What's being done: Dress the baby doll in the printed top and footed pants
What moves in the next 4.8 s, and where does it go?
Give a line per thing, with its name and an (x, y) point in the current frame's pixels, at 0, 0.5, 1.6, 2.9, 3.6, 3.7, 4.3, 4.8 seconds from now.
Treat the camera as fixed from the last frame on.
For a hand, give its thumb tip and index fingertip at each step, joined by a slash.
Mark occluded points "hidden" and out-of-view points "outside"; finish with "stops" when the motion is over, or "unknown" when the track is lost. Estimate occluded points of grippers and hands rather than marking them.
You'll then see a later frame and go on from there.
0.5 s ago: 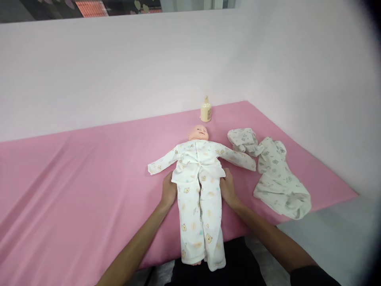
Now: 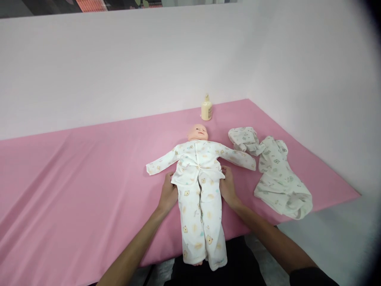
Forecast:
left hand: (184, 181)/(179, 176) (181, 196)/(183, 199) (191, 194)/(193, 192) (191, 200)/(191, 201) (195, 159)/(195, 159) (195, 159)/(195, 160) (197, 146)/(199, 144) (193, 146)/(197, 148)
right hand: (218, 174)/(219, 168) (220, 186)/(216, 185) (211, 191)/(200, 186) (198, 146)/(203, 145) (200, 146)/(198, 146) (201, 145)/(199, 144) (199, 142)/(203, 145) (199, 146)/(201, 149)

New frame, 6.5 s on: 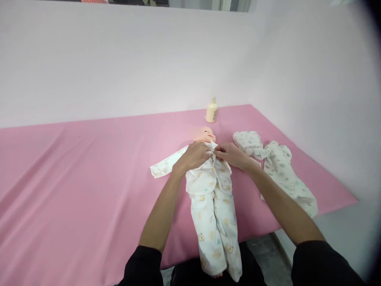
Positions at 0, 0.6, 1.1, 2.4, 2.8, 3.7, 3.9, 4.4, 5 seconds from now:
left hand: (211, 153)/(206, 159) (211, 155)/(209, 160) (206, 160)/(208, 161) (211, 167)/(207, 171) unknown
right hand: (216, 154)/(217, 158) (217, 153)/(219, 157) (222, 160)/(226, 164) (221, 168)/(221, 172) (222, 167)/(223, 173) (256, 161)/(257, 164) (249, 159)/(249, 157) (232, 148)/(232, 149) (238, 147)/(238, 150)

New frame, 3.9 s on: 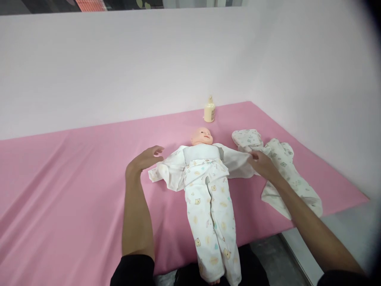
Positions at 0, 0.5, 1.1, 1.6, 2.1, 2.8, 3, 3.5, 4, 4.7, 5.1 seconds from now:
baby doll in printed pants: (206, 178) (206, 178) (206, 178) (206, 178) (206, 178) (208, 176) (209, 176) (210, 176) (211, 177) stops
white baby top with yellow print: (204, 164) (203, 163) (203, 163) (180, 167) (176, 169) (176, 170) stops
left hand: (165, 159)/(164, 153) (180, 151)/(177, 156) (177, 150)/(171, 155) (170, 152)/(167, 156) (165, 153)/(162, 157) (168, 153)/(167, 156) (176, 152)/(174, 156) (169, 158)/(165, 162) (170, 154)/(166, 159) (166, 159)/(164, 162) (166, 159)/(165, 161)
right hand: (248, 158)/(248, 157) (230, 148)/(231, 149) (236, 147)/(237, 150) (188, 157)/(185, 153) (188, 163)/(181, 150) (187, 162)/(181, 154) (185, 163)/(181, 155) (187, 158)/(187, 151) (179, 162)/(177, 155) (178, 156)/(182, 147) (183, 152)/(184, 143)

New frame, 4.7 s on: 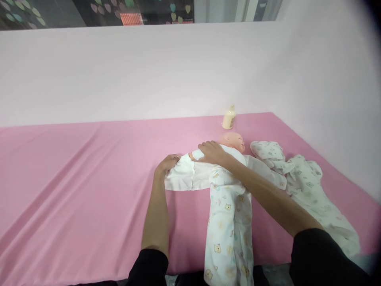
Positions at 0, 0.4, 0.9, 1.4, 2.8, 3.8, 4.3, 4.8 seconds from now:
baby doll in printed pants: (230, 184) (231, 182) (227, 183) (227, 183) (223, 180) (225, 181) (224, 181) (221, 181)
white baby top with yellow print: (192, 174) (192, 174) (191, 175) (193, 177) (251, 164) (265, 167) stops
left hand: (184, 159)/(182, 162) (184, 159)/(182, 161) (187, 156)/(188, 155) (189, 151)/(190, 155) (240, 164)/(240, 156) (242, 169)/(244, 154) (241, 163)/(243, 163) (243, 162)/(244, 159)
right hand: (196, 158)/(201, 151) (202, 155)/(204, 147) (193, 160)/(196, 150) (217, 161)/(220, 152) (268, 168)/(265, 160) (306, 155)/(304, 157) (303, 147)/(302, 150) (302, 148)/(299, 149)

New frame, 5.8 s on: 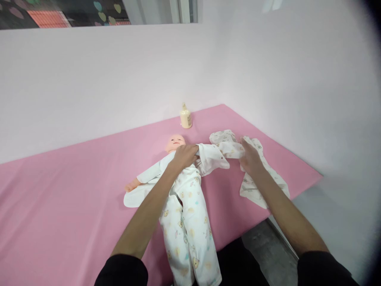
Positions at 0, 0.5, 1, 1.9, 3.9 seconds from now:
white baby top with yellow print: (213, 156) (211, 157) (215, 156) (224, 148) (213, 168)
left hand: (197, 155)/(196, 154) (197, 158)/(198, 155) (200, 156)/(202, 153) (203, 157)/(203, 152) (214, 156)/(214, 150)
right hand: (243, 137)/(240, 140) (221, 142)/(219, 143) (228, 140)/(227, 154) (250, 129)/(240, 137) (214, 158)/(216, 166)

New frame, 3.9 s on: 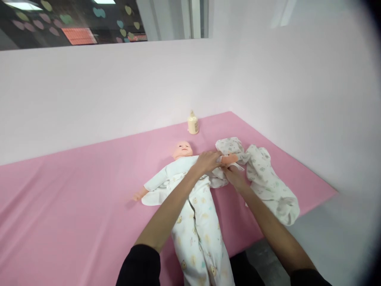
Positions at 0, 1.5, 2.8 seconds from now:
baby doll in printed pants: (189, 190) (190, 189) (197, 183)
white baby top with yellow print: (220, 175) (219, 173) (157, 189)
left hand: (222, 163)/(221, 157) (175, 176)/(177, 182) (172, 183)/(176, 175)

